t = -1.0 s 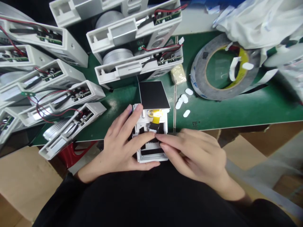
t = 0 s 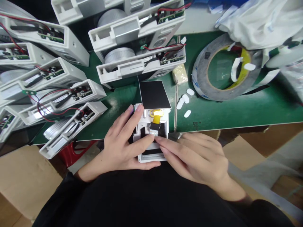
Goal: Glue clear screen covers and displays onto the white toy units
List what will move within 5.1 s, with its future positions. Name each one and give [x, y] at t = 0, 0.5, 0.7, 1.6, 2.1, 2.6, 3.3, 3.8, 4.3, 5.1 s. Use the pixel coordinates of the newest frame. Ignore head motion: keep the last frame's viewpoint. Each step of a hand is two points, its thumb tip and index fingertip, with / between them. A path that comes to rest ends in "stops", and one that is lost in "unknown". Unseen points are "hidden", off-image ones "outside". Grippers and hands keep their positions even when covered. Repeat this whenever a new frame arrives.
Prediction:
display panel with yellow ribbon cable: [155, 96] [156, 96] [158, 97] [158, 95] [161, 97] [166, 97] [160, 102] [161, 103] [160, 106] [161, 107]
left hand: [163, 164]/[152, 135] [163, 162]/[152, 136] [163, 161]/[151, 137] [163, 162]/[152, 138] [162, 160]/[151, 136] [161, 157]/[150, 137] [161, 161]/[148, 142] [161, 161]/[144, 141] [162, 160]/[151, 135] [163, 161]/[149, 136]
right hand: [163, 143]/[157, 138] [164, 142]/[158, 138] [163, 143]/[158, 139] [164, 140]/[158, 138] [163, 139]/[157, 136] [170, 136]/[162, 136] [158, 131]/[160, 138] [156, 132]/[161, 140] [163, 134]/[158, 136] [165, 137]/[158, 137]

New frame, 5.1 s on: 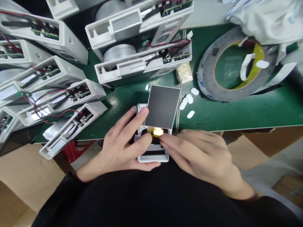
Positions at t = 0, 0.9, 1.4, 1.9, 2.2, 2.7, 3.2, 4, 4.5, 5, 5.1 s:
white toy camera unit: [153, 136] [153, 136] [155, 127] [153, 129] [152, 126] [150, 127] [156, 128] [150, 129] [154, 129] [150, 129] [150, 129]
display panel with yellow ribbon cable: [162, 108] [162, 111] [178, 118] [179, 129] [177, 127] [183, 133] [191, 141] [180, 144] [149, 145] [141, 133] [141, 133]
left hand: [164, 163]/[149, 137] [161, 159]/[148, 142] [148, 163]/[142, 128] [139, 145]/[137, 116] [135, 139]/[139, 120] [148, 149]/[147, 122] [164, 129]/[153, 133] [143, 146]/[146, 132] [139, 145]/[144, 135] [137, 147]/[140, 132] [137, 146]/[142, 130]
right hand: [167, 138]/[159, 138] [167, 140]/[157, 142] [168, 137]/[165, 90] [175, 139]/[180, 98] [175, 138]/[197, 87] unknown

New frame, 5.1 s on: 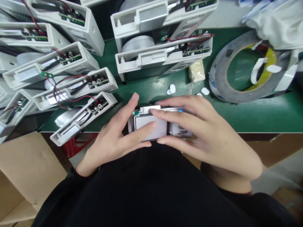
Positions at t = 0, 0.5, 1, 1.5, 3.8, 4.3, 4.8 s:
white toy camera unit: [161, 123] [161, 123] [161, 124] [157, 129] [168, 122] stops
display panel with yellow ribbon cable: [151, 127] [151, 126] [150, 126] [151, 130] [215, 148] hidden hidden
left hand: [145, 141]/[153, 124] [144, 140]/[155, 122] [146, 148]/[136, 100] [148, 155]/[127, 111] [155, 138]/[165, 101] [155, 139]/[161, 102] [156, 140]/[157, 105]
right hand: [159, 134]/[148, 114] [159, 135]/[150, 117] [158, 135]/[154, 104] [143, 140]/[137, 128] [173, 142]/[169, 123] unknown

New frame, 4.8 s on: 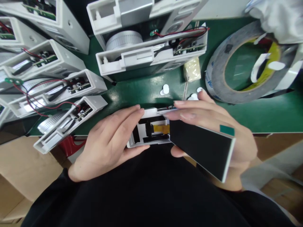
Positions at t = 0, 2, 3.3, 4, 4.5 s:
display panel with yellow ribbon cable: hidden hidden [155, 140] [151, 135] [148, 131]
left hand: [147, 143]/[146, 109] [156, 159]/[158, 109] [143, 146]/[144, 122] [138, 141]/[149, 134] [142, 151]/[149, 133]

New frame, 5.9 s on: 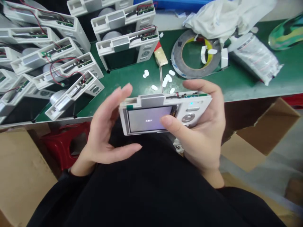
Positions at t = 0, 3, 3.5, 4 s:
white toy camera unit: [165, 114] hidden [135, 118] [152, 115]

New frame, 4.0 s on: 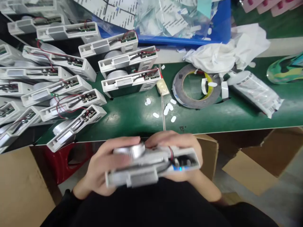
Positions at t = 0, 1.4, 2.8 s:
white toy camera unit: [152, 165] [160, 143] [151, 133]
display panel with yellow ribbon cable: hidden [148, 148] [140, 138]
right hand: [157, 171]/[155, 147] [152, 137]/[169, 128] [144, 146]/[163, 108]

